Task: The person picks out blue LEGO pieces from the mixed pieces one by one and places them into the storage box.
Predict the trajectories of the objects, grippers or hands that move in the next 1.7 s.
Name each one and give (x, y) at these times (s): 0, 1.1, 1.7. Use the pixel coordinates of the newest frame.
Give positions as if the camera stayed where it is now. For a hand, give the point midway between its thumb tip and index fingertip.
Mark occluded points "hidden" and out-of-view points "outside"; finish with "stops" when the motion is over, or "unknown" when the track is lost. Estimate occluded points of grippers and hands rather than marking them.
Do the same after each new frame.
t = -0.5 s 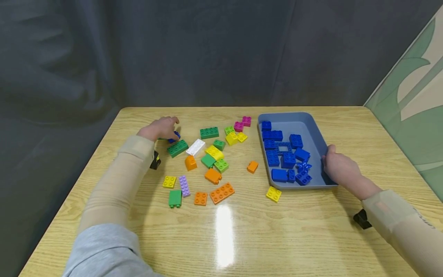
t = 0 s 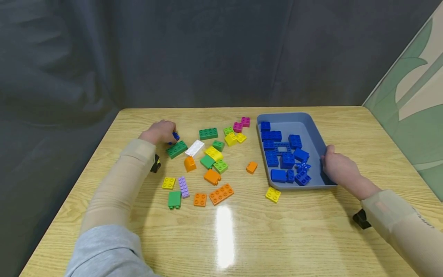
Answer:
small blue LEGO brick: (175, 136) (184, 121) hidden
left hand: (180, 137) (190, 122) unknown

